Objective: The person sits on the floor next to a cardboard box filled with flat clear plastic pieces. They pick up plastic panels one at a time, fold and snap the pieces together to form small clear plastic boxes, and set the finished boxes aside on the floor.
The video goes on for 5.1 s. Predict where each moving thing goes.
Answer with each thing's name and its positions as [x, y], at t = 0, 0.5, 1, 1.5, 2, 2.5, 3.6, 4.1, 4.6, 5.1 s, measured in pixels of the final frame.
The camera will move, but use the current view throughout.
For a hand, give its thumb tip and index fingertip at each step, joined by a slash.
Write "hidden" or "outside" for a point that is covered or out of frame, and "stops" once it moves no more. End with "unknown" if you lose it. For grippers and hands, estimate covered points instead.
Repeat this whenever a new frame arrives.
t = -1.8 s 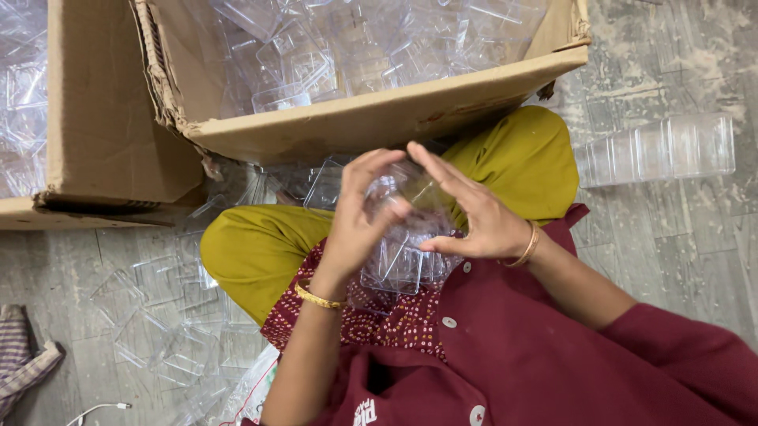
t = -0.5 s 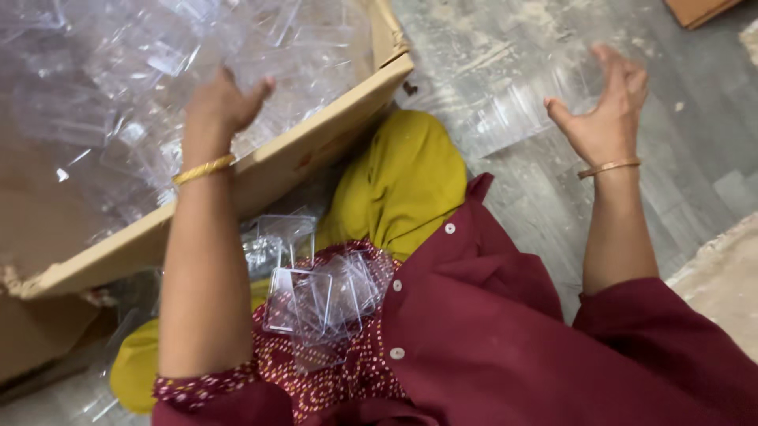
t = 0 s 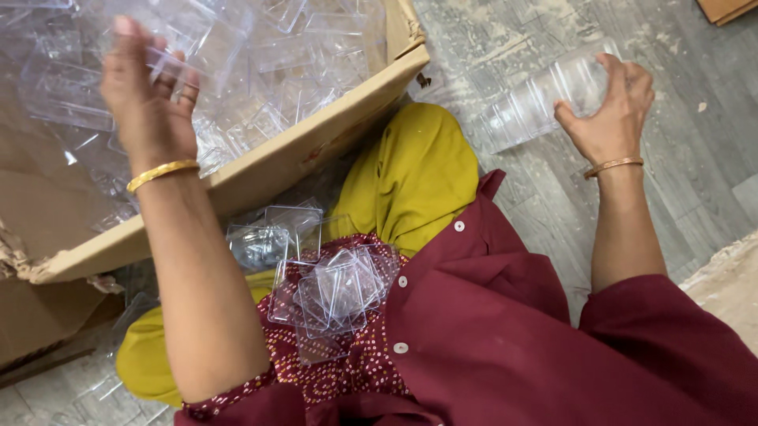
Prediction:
clear plastic box: [589, 77] [562, 92] stops
clear plastic box base: [189, 41] [30, 144] [264, 269] [297, 255] [294, 255] [300, 258] [626, 63] [615, 74] stops
clear plastic lid: hidden hidden [311, 191] [321, 239] [326, 239] [333, 239] [644, 56] [657, 55] hidden hidden
clear plastic box base: hidden hidden hidden hidden hidden hidden hidden hidden [229, 222] [235, 290]
left hand: [124, 45]/[141, 48] outside [207, 247]/[268, 218] [259, 223]/[309, 207] [264, 216]/[311, 204] [280, 213]/[322, 202] [243, 156]/[237, 140] [212, 68]/[203, 56] [191, 191]/[193, 164] [185, 318]/[193, 261]
right hand: [561, 111]/[604, 63] [354, 170]/[347, 156] [349, 216]/[354, 196] [346, 287]/[315, 191] [353, 286]/[308, 185] [356, 289]/[309, 192] [596, 88]/[651, 30] [515, 32]/outside unknown

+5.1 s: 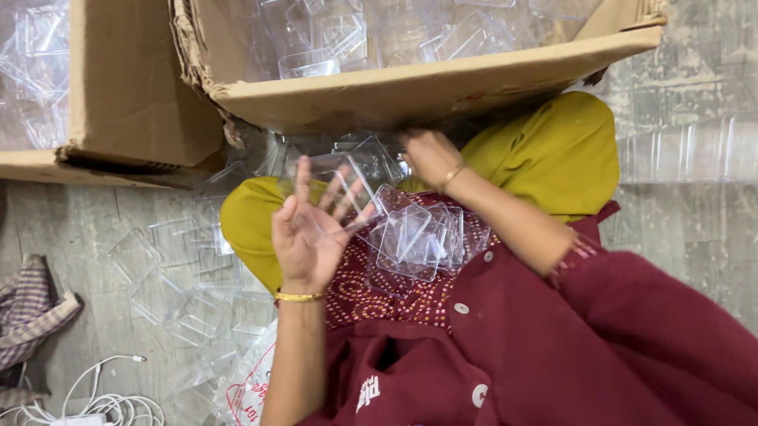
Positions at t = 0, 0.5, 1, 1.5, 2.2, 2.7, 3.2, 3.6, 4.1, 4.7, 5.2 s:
stack of clear plastic boxes: [687, 151] [687, 151] [687, 151] [687, 151] [687, 151] [687, 151] [687, 151] [757, 168] outside outside hidden
clear plastic box base: [332, 195] [397, 190] [412, 189] [419, 193] outside outside outside outside hidden hidden hidden
clear plastic lid: hidden [427, 182] [447, 186] [445, 194] outside outside outside outside hidden hidden hidden
left hand: [288, 197]/[303, 154] [359, 157]/[403, 152] [388, 156]/[423, 153] [397, 156]/[430, 158] [409, 41]/[406, 3] [403, 72]/[397, 40] [406, 75]/[406, 60] [402, 81]/[390, 73] [396, 66]/[388, 57] [394, 70]/[369, 43] [410, 10]/outside
right hand: [402, 152]/[399, 137] [426, 232]/[425, 159] [434, 241]/[446, 128] [432, 252]/[442, 137] outside outside [674, 191]/[721, 183] [597, 185]/[654, 180] [632, 102]/[712, 103] [678, 19]/[757, 22] [700, 29]/[744, 40]

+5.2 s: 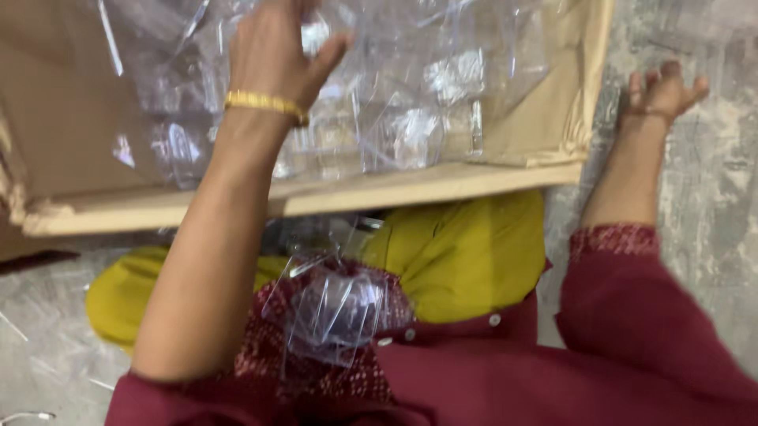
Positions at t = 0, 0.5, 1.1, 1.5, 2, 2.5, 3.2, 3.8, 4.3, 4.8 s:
clear plastic box base: hidden [211, 38] [260, 272] [313, 281] [322, 265] [328, 256] [332, 275] [629, 182] [588, 202] [588, 202]
clear plastic lid: hidden hidden hidden [413, 236] [372, 208] [356, 261] [364, 265] [644, 179] hidden hidden
left hand: [347, 38]/[306, 8] outside [182, 270]/[244, 214] [256, 241]/[325, 217] [273, 220]/[336, 205] [291, 217]/[345, 199] [319, 221]/[360, 215] [254, 61]/[236, 27] outside unknown
right hand: [672, 57]/[715, 70] [397, 199]/[399, 175] [387, 196]/[389, 171] [419, 250]/[407, 204] [397, 212]/[388, 202] [358, 312]/[368, 199] [352, 328]/[351, 227] [589, 184]/[691, 156] [570, 194]/[600, 177] [375, 188]/[371, 170]

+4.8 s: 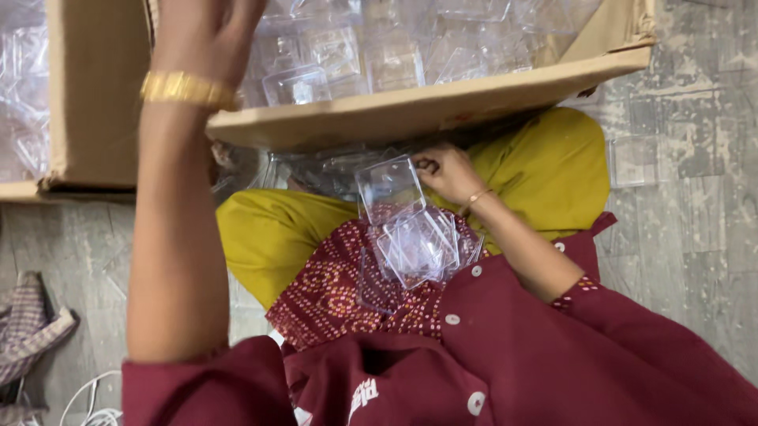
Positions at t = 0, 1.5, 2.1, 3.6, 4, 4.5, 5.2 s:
clear plastic box base: hidden [363, 211] [383, 230] [694, 158] [656, 155] [659, 168] [659, 168]
clear plastic lid: hidden [426, 187] [429, 207] [694, 153] [662, 151] hidden hidden
clear plastic box base: hidden hidden hidden hidden [334, 177] [310, 179] [379, 219]
right hand: [421, 172]/[416, 157] [421, 237]/[440, 212] [428, 257]/[439, 148] [627, 166]/[741, 119] [615, 156]/[683, 128] [510, 145]/[519, 135] [413, 252]/[420, 215]

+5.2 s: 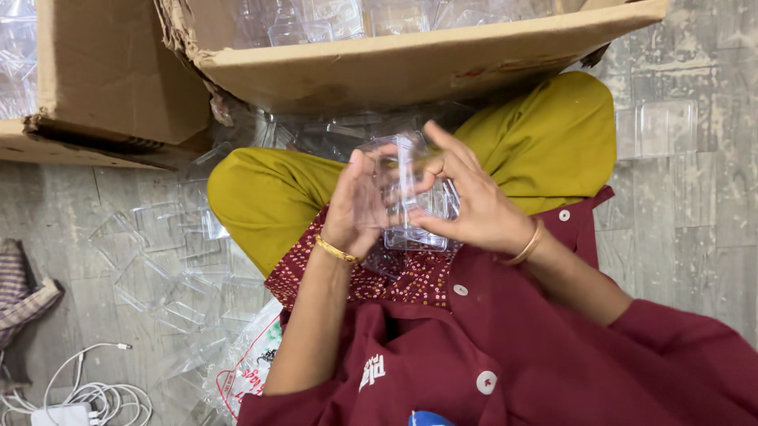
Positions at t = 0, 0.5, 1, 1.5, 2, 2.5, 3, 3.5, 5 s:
clear plastic box base: [381, 187] [397, 182] [400, 180] [406, 181] [404, 179] [408, 179] [407, 176] [676, 101] [702, 122]
clear plastic lid: [415, 175] [432, 179] [436, 177] [432, 182] [442, 175] [436, 177] [428, 172] [698, 100] hidden
left hand: [354, 152]/[397, 148] [378, 149]/[411, 146] [382, 145]/[414, 143] [386, 149]/[415, 148] [389, 142]/[416, 142] [393, 140]/[424, 141] [397, 133]/[438, 137] [390, 6]/outside outside
right hand: [416, 219]/[425, 180] [421, 238]/[427, 123] [426, 238]/[440, 118] [427, 241]/[434, 125] [432, 238]/[443, 118] [430, 240]/[437, 121] [424, 240]/[425, 115] [621, 139]/[721, 82] [432, 162]/[424, 142]

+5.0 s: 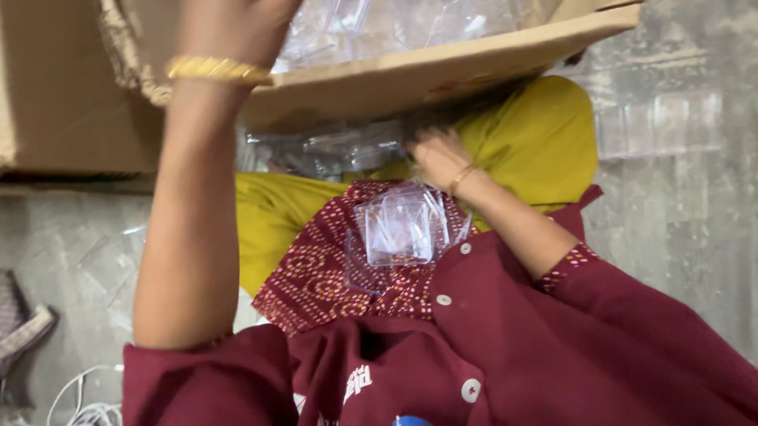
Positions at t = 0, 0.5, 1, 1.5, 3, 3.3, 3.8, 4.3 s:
clear plastic box base: hidden [361, 180] [350, 189] [332, 199] [707, 113] [728, 112] stops
clear plastic lid: hidden [392, 131] [413, 158] [372, 190] [703, 119] hidden hidden hidden
clear plastic box base: hidden hidden hidden hidden hidden hidden outside [330, 161]
left hand: outside [309, 152]/[342, 130] [336, 149]/[370, 129] [316, 157]/[355, 144] [475, 21]/outside [466, 32]/[464, 3] outside [314, 176]/[286, 123]
right hand: [417, 167]/[408, 146] [421, 167]/[416, 153] [402, 205]/[414, 118] [378, 246]/[362, 129] [652, 136]/[724, 103] [659, 129]/[735, 100] [405, 201]/[411, 151] [449, 159]/[439, 157]

